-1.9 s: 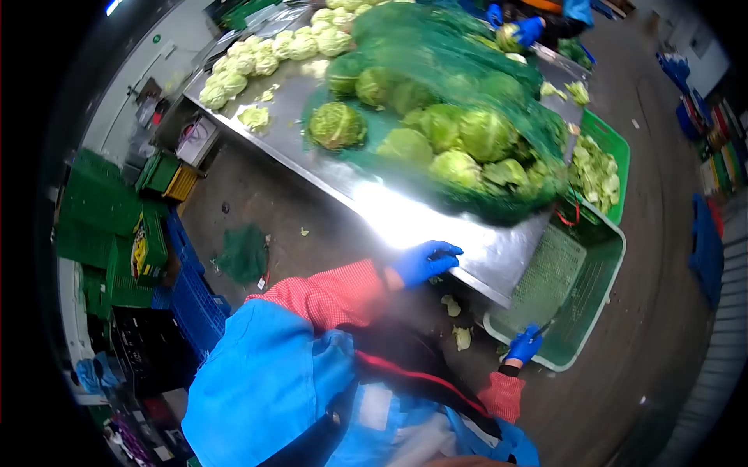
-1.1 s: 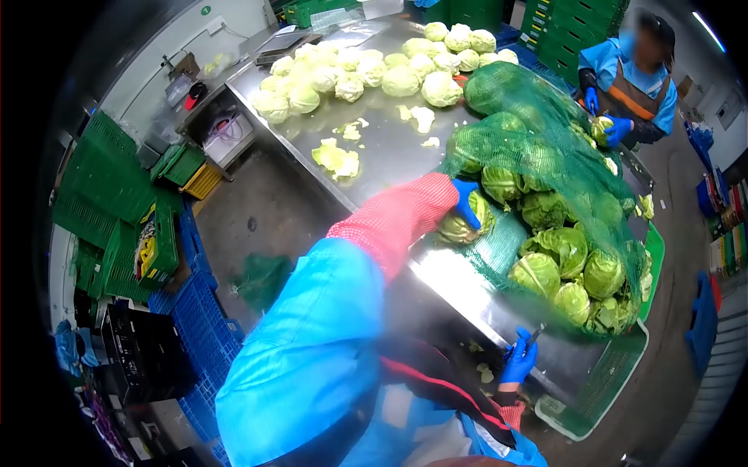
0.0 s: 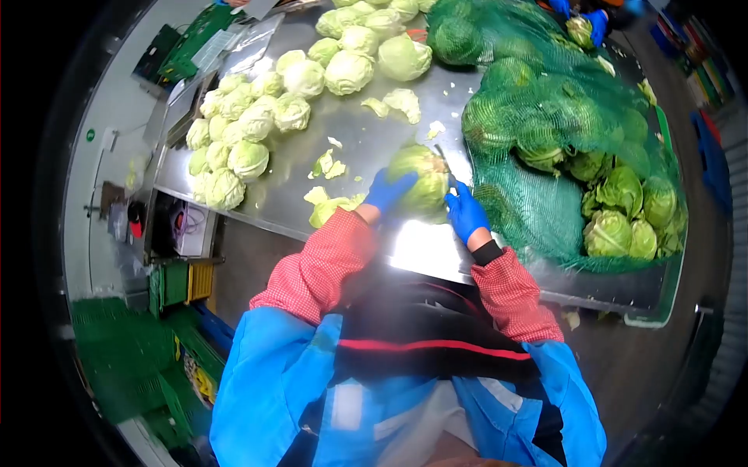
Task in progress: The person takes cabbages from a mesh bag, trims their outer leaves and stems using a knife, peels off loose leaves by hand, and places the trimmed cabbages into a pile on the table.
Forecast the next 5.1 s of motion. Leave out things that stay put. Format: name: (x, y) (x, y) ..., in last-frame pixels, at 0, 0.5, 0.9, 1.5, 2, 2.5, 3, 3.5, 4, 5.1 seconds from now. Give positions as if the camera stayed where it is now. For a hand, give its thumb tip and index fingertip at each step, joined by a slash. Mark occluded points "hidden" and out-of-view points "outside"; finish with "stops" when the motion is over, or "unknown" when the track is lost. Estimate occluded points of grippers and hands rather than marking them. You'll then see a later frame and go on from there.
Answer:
large green cabbage: (417, 179) (437, 172) (442, 171) (392, 181) (413, 191) (402, 191) (405, 179) (398, 191) (402, 193) (395, 180)
curved knife: (445, 167) (464, 185) (460, 176) (454, 163) hidden hidden hidden (456, 159) hidden (435, 165)
dark green outer cabbage leaf: hidden hidden hidden (441, 152) (426, 120) stops
left hand: (418, 175)/(402, 167) (450, 191)/(425, 142) (446, 194)/(428, 143) (387, 172)/(381, 161) (413, 200)/(408, 156) (398, 192)/(385, 159) (411, 181)/(381, 151) (400, 207)/(376, 167) (405, 210)/(405, 162) (404, 197)/(385, 156)
right hand: (450, 197)/(451, 179) (464, 202)/(465, 201) (464, 203)/(468, 202) (444, 175)/(459, 175) (433, 197)/(451, 185) (414, 196)/(438, 168) (442, 205)/(442, 200) (451, 183)/(462, 177) (423, 194)/(436, 168) (411, 180)/(444, 171)

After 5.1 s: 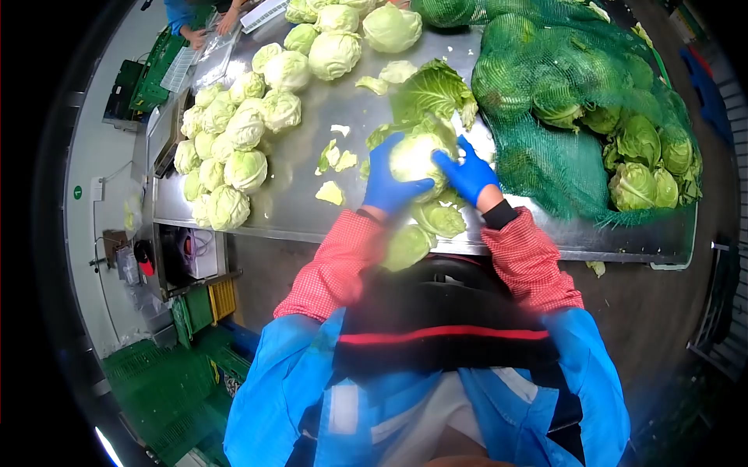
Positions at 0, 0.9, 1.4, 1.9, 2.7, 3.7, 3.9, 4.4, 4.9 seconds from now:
large green cabbage: (421, 163) (431, 153) (433, 153) (413, 160) (424, 150) (430, 143) (422, 148) (395, 155) (391, 144)
curved knife: (456, 138) (457, 149) (481, 110) (472, 119) (456, 134) hidden hidden (455, 135) (464, 135)
left hand: (433, 181)/(401, 138) (446, 168)/(403, 127) (443, 159)/(414, 118) (416, 182)/(391, 129) (404, 172)/(382, 147) (437, 152)/(405, 107) (427, 166)/(404, 113) (394, 173)/(373, 126) (407, 154)/(373, 119)
right hand: (435, 159)/(465, 142) (464, 171)/(466, 165) (483, 129)/(486, 132) (453, 133)/(468, 116) (443, 146)/(458, 144) (476, 119)/(481, 121) (440, 128)/(467, 113) (455, 162)/(460, 152) (455, 163)/(469, 147)

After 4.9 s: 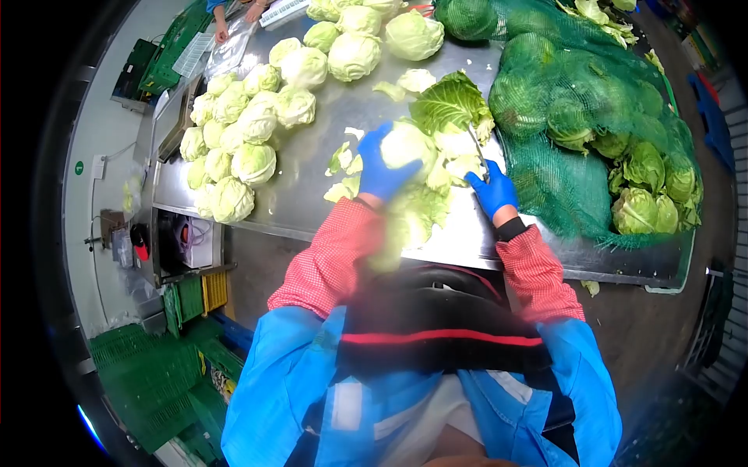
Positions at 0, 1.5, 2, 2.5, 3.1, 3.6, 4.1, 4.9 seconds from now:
large green cabbage: (408, 152) (434, 155) (421, 153) (424, 158) (434, 159) (441, 170) (443, 156) (447, 162)
curved knife: (478, 149) hidden (456, 139) (494, 136) (488, 153) (487, 143) (485, 131) (470, 152)
left hand: (423, 164)/(391, 126) (437, 175)/(421, 120) (429, 179)/(406, 126) (417, 162)/(402, 128) (411, 160)/(418, 138) (418, 169)/(429, 139) (413, 132)/(398, 120) (461, 173)/(425, 132)
right hand: (468, 176)/(482, 161) (454, 123)/(474, 101) (435, 157)/(458, 134) (476, 160)/(488, 150) (488, 173)/(494, 169) (485, 153)/(490, 136) (471, 168)/(473, 141) (480, 169)/(482, 158)

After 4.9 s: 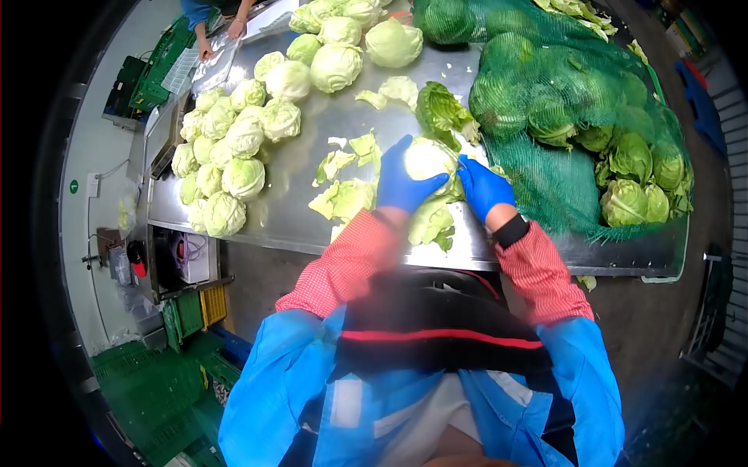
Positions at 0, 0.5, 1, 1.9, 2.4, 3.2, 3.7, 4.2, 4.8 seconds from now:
large green cabbage: (429, 167) (434, 157) (430, 179) (420, 171) (406, 153) (419, 180) (420, 171) (433, 163) (447, 189)
curved knife: (451, 155) (442, 146) (451, 154) (466, 169) (476, 158) (468, 134) (463, 139) (469, 140) (479, 153)
left hand: (443, 177)/(406, 138) (449, 161)/(410, 135) (438, 200)/(410, 151) (424, 187)/(400, 145) (361, 144)/(405, 139) (397, 166)/(420, 151) (378, 142)/(422, 144) (394, 159)/(416, 160) (406, 177)/(442, 164)
right hand: (462, 172)/(463, 161) (468, 162)/(469, 163) (445, 150)/(453, 131) (465, 178)/(462, 165) (445, 166)/(476, 128) (460, 177)/(458, 172) (453, 163)/(455, 154) (463, 168)/(458, 169) (474, 191)/(478, 151)

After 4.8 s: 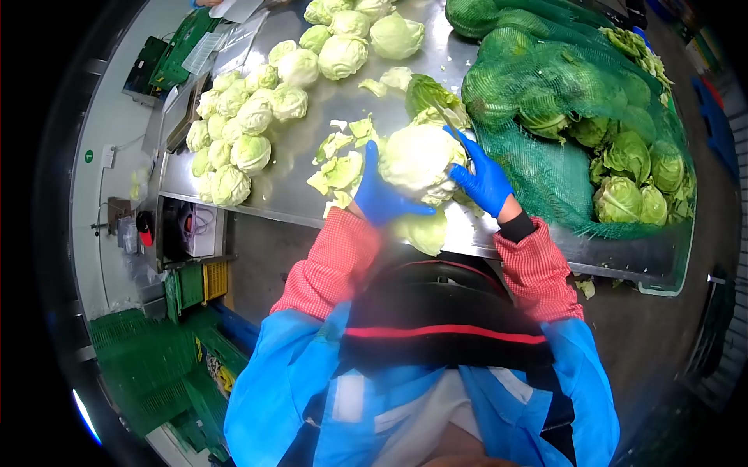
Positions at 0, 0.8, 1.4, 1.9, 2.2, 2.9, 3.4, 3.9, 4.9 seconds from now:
large green cabbage: (421, 163) (427, 151) (413, 171) (412, 160) (411, 164) (423, 179) (384, 147) (395, 145) (398, 163)
curved knife: (453, 131) hidden hidden (441, 137) (487, 127) (490, 115) (492, 105) (412, 130) (442, 121)
left hand: (380, 148)/(421, 142) (435, 165)/(393, 135) (425, 182)/(385, 134) (430, 177)/(379, 126) (404, 169)/(380, 137) (413, 171)/(411, 148) (341, 135)/(386, 129) (355, 130)/(405, 130) (363, 138)/(396, 135)
right hand: (447, 166)/(453, 130) (456, 176)/(457, 174) (436, 141)/(450, 130) (426, 165)/(444, 124) (476, 154)/(482, 138) (436, 184)/(426, 142) (469, 133)/(476, 124) (426, 151)/(430, 140) (433, 154)/(432, 141)

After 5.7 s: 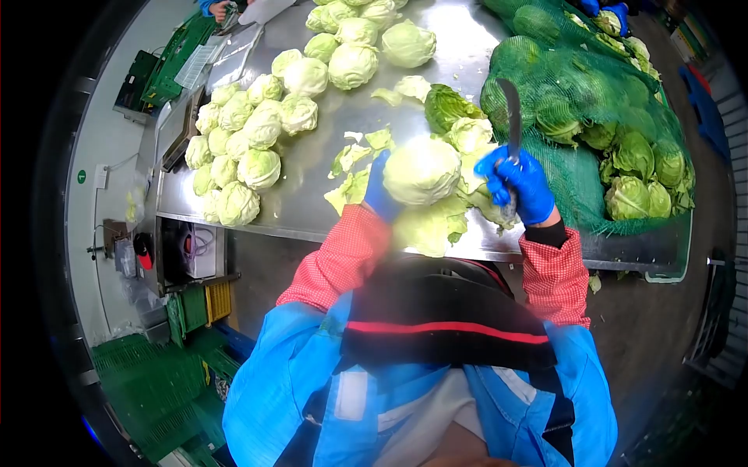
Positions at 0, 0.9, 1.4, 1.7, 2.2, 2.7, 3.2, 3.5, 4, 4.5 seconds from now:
large green cabbage: (421, 170) (429, 181) (429, 158) (381, 158) (196, 131) (202, 146) (217, 139) stops
curved knife: (513, 126) (486, 134) (467, 138) (432, 122) (400, 142) (514, 147) (612, 165) (621, 141) (624, 135) (505, 164)
leafy green cabbage: (560, 119) (560, 119) (560, 119) (560, 119) (560, 119) (560, 119) (560, 119) (577, 106) (600, 125) (481, 145)
green mesh bag of cabbages: (581, 119) (581, 119) (581, 119) (581, 119) (581, 119) (581, 119) (581, 119) (597, 104) (587, 116) (587, 116)
left hand: (393, 152)/(422, 146) (425, 166)/(438, 158) (391, 145)/(436, 150) (359, 148)/(385, 140) (192, 127)/(198, 128) (201, 140)/(187, 147) (558, 161)/(561, 147) (560, 79)/(555, 78) (599, 116)/(590, 96) (478, 173)/(468, 105)
right hand: (497, 164)/(483, 155) (471, 170)/(473, 165) (463, 171)/(470, 146) (422, 151)/(421, 136) (397, 164)/(393, 167) (412, 172)/(412, 163) (599, 170)/(590, 159) (610, 148)/(608, 139) (611, 138)/(608, 138) (498, 179)/(490, 186)

